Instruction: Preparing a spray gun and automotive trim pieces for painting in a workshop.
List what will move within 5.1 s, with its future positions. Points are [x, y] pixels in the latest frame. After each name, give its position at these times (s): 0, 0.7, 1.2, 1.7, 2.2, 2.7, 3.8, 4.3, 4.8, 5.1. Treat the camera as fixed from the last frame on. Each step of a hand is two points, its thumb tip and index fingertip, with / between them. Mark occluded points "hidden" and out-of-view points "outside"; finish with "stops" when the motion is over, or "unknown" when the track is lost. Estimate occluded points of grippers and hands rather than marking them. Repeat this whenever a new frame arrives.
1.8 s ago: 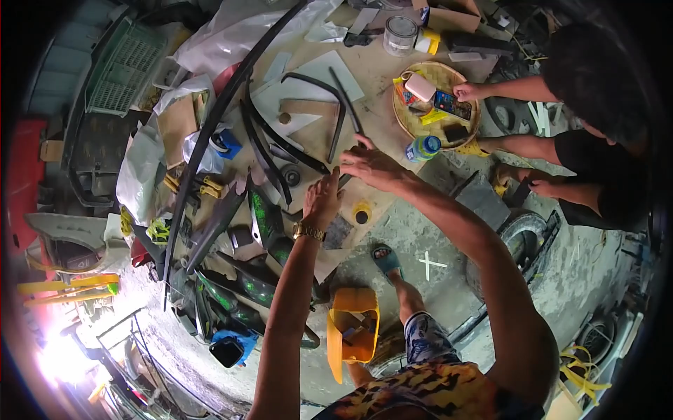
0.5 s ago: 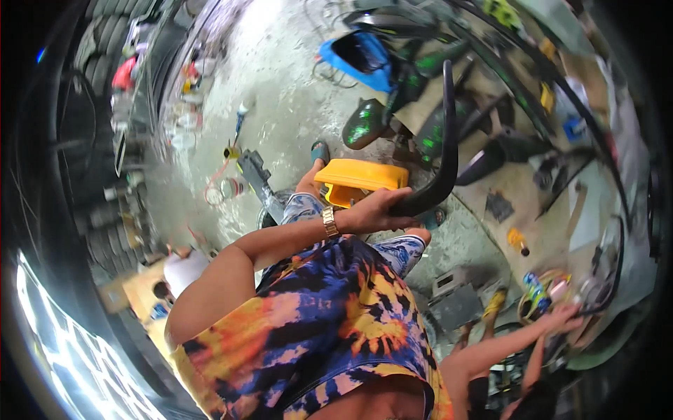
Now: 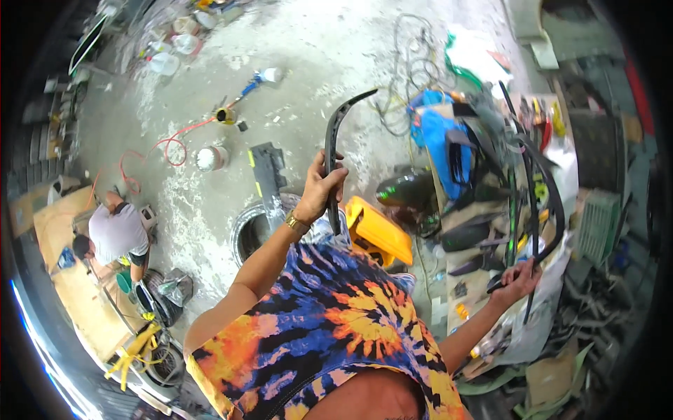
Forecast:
curved black trim piece: [331, 136] [193, 100] [128, 143] [107, 85] [151, 22] [233, 25] [256, 27] [236, 30] [215, 38] [209, 48]
curved black trim piece: [557, 210] [311, 50] outside [251, 2] [316, 27] [327, 81] [340, 91] stops
blue spray gun with paint cup: [257, 81] [257, 81] [257, 81] [257, 81] [257, 81] [257, 81] [308, 90] [302, 81] [278, 52] [306, 49]
left hand: [346, 169]/[341, 158] [213, 114]/[218, 112] [148, 138]/[151, 141] [115, 85]/[122, 86] [154, 34]/[153, 37] [234, 40]/[231, 41] [258, 42]/[259, 40] [238, 44]/[242, 41] [222, 55]/[224, 54] [215, 67]/[217, 65]
right hand: [533, 260]/[533, 260] [342, 80]/[348, 84] [289, 2]/[296, 1] [266, 5]/[272, 12] [312, 39]/[312, 46] [332, 88]/[333, 98] [303, 92]/[306, 99] [291, 82]/[294, 83] [278, 60]/[279, 61] [290, 62]/[291, 54]

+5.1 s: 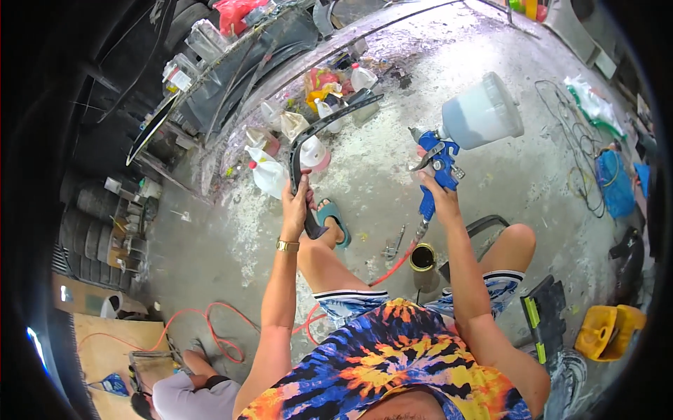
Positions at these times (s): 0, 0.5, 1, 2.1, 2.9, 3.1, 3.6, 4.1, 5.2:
curved black trim piece: [296, 145] [296, 156] [296, 148] [293, 137] [310, 150] [294, 128] [304, 126] [279, 123] [294, 122]
blue spray gun with paint cup: [442, 157] [409, 187] [431, 160] [429, 159] [419, 194] [409, 186] [413, 155] [414, 183] [391, 193]
left hand: [304, 174]/[311, 171] [305, 182]/[309, 183] [303, 174]/[307, 176] [300, 166]/[302, 168] [295, 199]/[290, 190] [274, 179]/[272, 174] [279, 176]/[277, 171] [285, 182]/[292, 177] [275, 165]/[266, 161]
right hand: [418, 173]/[418, 160] [389, 196]/[386, 190] [408, 164]/[414, 163] [402, 158]/[403, 160] [381, 197]/[379, 191] [367, 191]/[367, 188] [375, 158]/[382, 152] [376, 184]/[370, 177] [359, 190]/[358, 181]

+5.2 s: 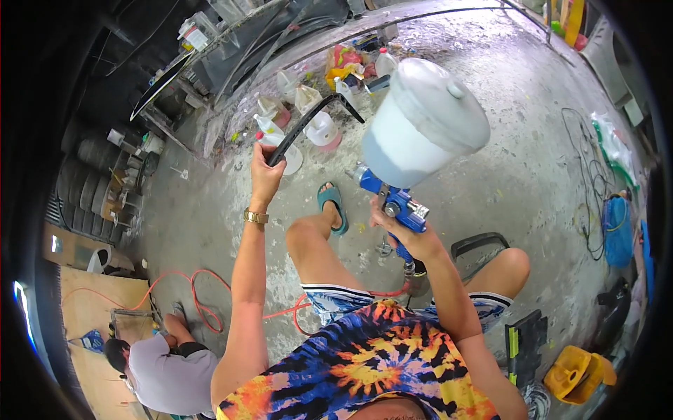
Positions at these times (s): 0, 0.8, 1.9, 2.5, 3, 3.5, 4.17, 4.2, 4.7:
curved black trim piece: [311, 113] [323, 114] [315, 142] [336, 159] [379, 190] [397, 195] [395, 218] [394, 219] [384, 202]
blue spray gun with paint cup: [394, 199] [408, 186] [445, 187] [460, 186] [469, 192] [461, 166] [456, 174] [456, 173] [461, 173]
left hand: [283, 157]/[274, 151] [285, 165]/[276, 160] [272, 169]/[268, 166] [284, 127]/[286, 127] [362, 150]/[366, 152] [407, 166]/[406, 162] [421, 194]/[425, 190] [421, 196]/[426, 192] [395, 195]/[398, 191]
right hand: [377, 216]/[376, 204] [390, 202]/[387, 198] [431, 197]/[432, 188] [446, 196]/[446, 187] [455, 201]/[455, 191] [433, 184]/[447, 166] [433, 188]/[441, 173] [434, 188]/[442, 173] [445, 182]/[447, 171]

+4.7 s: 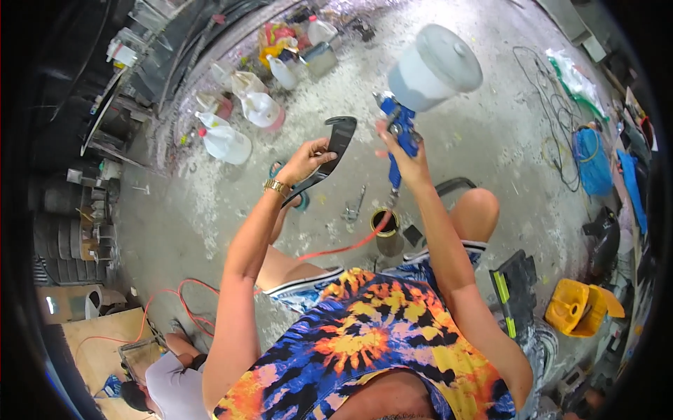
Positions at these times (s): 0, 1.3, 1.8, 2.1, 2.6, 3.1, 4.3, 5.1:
curved black trim piece: [326, 168] [294, 137] [283, 144] [280, 146] [280, 142] [283, 140] [309, 129] [382, 132]
blue spray gun with paint cup: [401, 121] [369, 150] [360, 136] [361, 143] [351, 150] [372, 148] [448, 147] [484, 170]
left hand: [336, 158]/[339, 153] [287, 124]/[285, 125] [280, 135]/[283, 132] [277, 135]/[280, 132] [274, 130]/[273, 128] [275, 128]/[278, 124] [273, 124]/[277, 113] [369, 108]/[363, 104]
right hand: [384, 134]/[385, 122] [346, 168]/[344, 159] [342, 156]/[346, 144] [340, 164]/[344, 144] [335, 172]/[345, 143] [348, 163]/[352, 140] [429, 155]/[430, 142] [464, 174]/[467, 160]

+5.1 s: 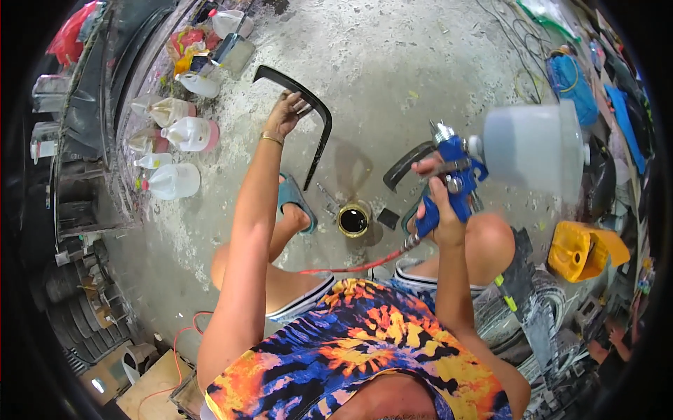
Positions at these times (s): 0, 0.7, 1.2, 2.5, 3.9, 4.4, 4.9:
curved black trim piece: [324, 113] [338, 143] [324, 145] stops
curved black trim piece: [419, 152] [419, 152] [419, 152] [195, 106] [206, 157] stops
blue spray gun with paint cup: [459, 166] [454, 154] [476, 166] [333, 185] [266, 171] [225, 172] [236, 173]
left hand: [299, 95]/[291, 91] [337, 129]/[338, 122] [380, 136]/[371, 145] [227, 143]/[218, 134] [203, 188]/[195, 179] stops
right hand: [434, 179]/[434, 153] [435, 163]/[437, 148] [454, 171]/[456, 158] [315, 215]/[309, 188] [247, 215]/[273, 154] [206, 217]/[216, 153] [223, 213]/[241, 174]

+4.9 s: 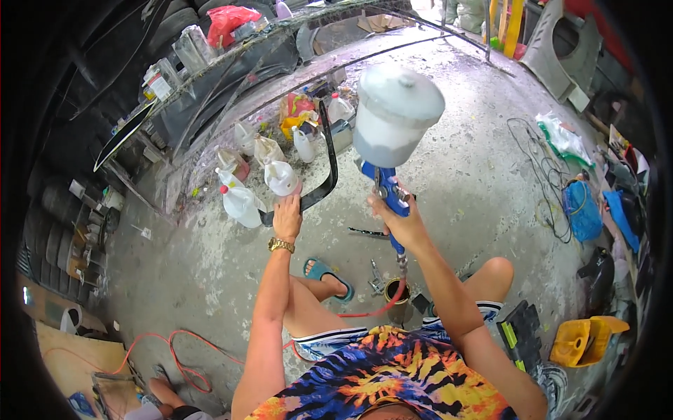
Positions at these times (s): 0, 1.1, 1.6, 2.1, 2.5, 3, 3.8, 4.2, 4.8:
curved black trim piece: [330, 183] [299, 164] [300, 167] [312, 178] [316, 181] [291, 173] [306, 167] stops
blue spray gun with paint cup: [385, 182] [404, 207] [391, 210] [393, 204] [406, 191] [405, 209] [368, 219] [392, 204] [396, 207]
left hand: [297, 211]/[297, 199] [294, 186]/[307, 193] [315, 181]/[317, 177] [338, 192]/[336, 190] [314, 186]/[317, 185] [305, 177]/[303, 172] [318, 171]/[319, 167] [308, 171]/[307, 163] [298, 176]/[295, 165]
right hand: [369, 199]/[378, 189] [390, 220]/[390, 213] [376, 225]/[381, 216] [374, 217]/[380, 205] [391, 204]/[395, 193] [388, 225]/[385, 218] [354, 235]/[356, 227] [376, 218]/[376, 213] [378, 221]/[378, 221]

